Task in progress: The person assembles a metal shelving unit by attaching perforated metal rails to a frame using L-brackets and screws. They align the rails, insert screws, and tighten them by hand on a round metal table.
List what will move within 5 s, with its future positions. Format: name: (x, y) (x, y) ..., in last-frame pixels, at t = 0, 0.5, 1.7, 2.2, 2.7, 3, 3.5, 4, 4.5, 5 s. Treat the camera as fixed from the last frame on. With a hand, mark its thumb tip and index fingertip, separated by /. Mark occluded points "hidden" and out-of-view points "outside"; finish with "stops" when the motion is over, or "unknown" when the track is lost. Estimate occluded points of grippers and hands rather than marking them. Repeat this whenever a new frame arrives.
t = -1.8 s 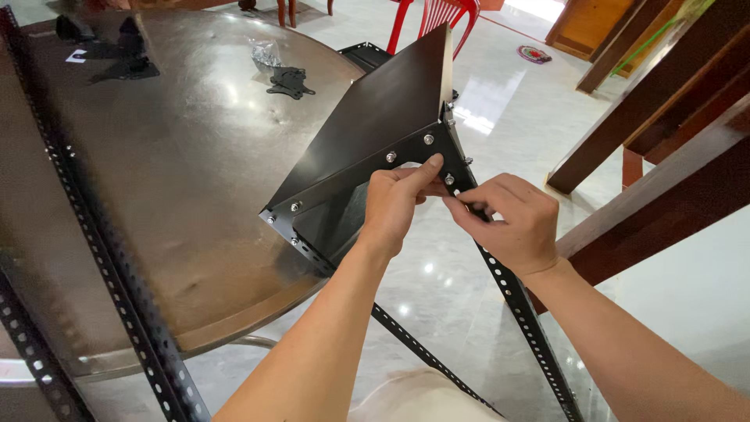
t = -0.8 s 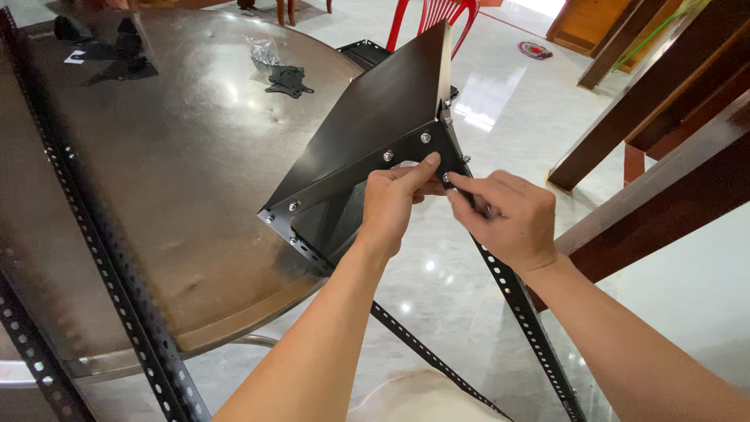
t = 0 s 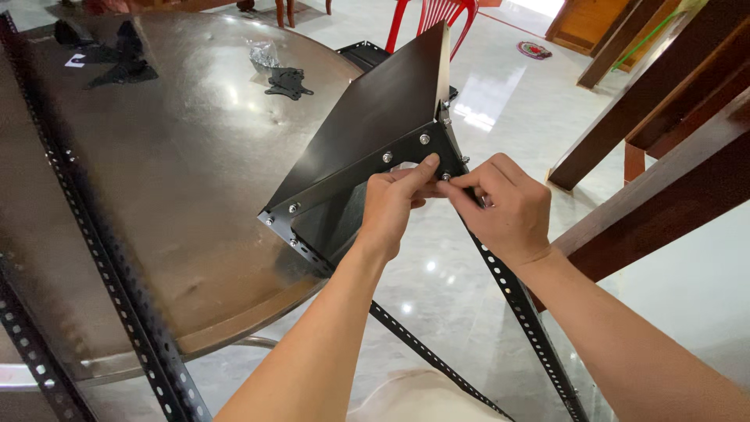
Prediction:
black metal shelf frame with perforated legs: (401, 147) (402, 146) (405, 145) (437, 142) (444, 145) (450, 145) (455, 141) (422, 157) (419, 193) (437, 205)
left hand: (434, 158)/(443, 183) (434, 159)/(445, 184) (423, 156)/(441, 179) (423, 158)/(444, 178) (428, 163)/(442, 180) (425, 173)/(444, 183) (417, 183)/(451, 186) (411, 191)/(433, 194) (503, 254)/(508, 265) (528, 262)/(510, 248)
right hand: (448, 183)/(459, 179) (449, 183)/(454, 177) (450, 181)/(454, 174) (462, 185)/(462, 179) (463, 185)/(466, 184) (474, 188)/(469, 182) (474, 179)/(476, 177) (452, 186)/(459, 182) (522, 299)/(541, 268) (538, 326)/(535, 299)

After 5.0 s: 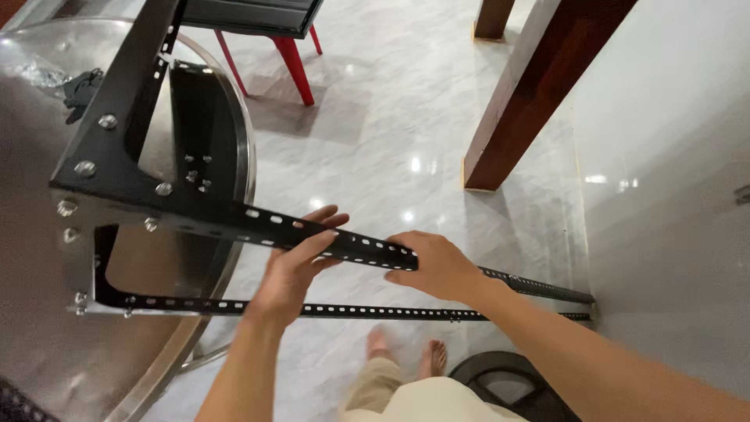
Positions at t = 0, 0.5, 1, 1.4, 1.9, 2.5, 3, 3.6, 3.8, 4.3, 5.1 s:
black metal shelf frame with perforated legs: (193, 213) (178, 233) (147, 233) (148, 236) (187, 264) (185, 278) (151, 250) (86, 184) (84, 185) (61, 190) outside
left hand: (326, 233)/(330, 209) (284, 261)/(305, 225) (273, 270)/(282, 248) (260, 260)/(262, 244) (321, 258)/(311, 289) (317, 270)/(291, 305) (330, 264)/(299, 298) (334, 249)/(317, 277) (270, 233)/(259, 258) (279, 244)/(287, 249) (285, 201)/(291, 220)
right hand: (391, 280)/(390, 245) (352, 275)/(354, 265) (316, 278)/(318, 284) (357, 269)/(344, 283) (401, 189)/(383, 197) (362, 209)/(342, 215) (222, 192)/(202, 204) (124, 26)/(136, 95) (93, 9)/(89, 66) (70, 43)/(65, 51) (38, 42)/(18, 63)

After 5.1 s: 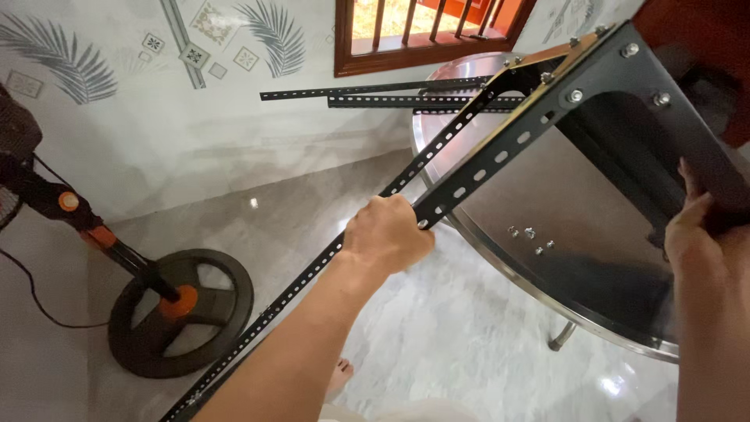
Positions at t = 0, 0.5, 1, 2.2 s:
black metal shelf frame with perforated legs: (580, 100) (622, 102) (610, 113) (585, 153)
left hand: (421, 235)/(406, 235) (469, 248)/(440, 245) (466, 250)/(443, 248) (567, 266)/(569, 235)
right hand: (740, 197)/(716, 180) outside/(722, 173) outside outside/(742, 268)

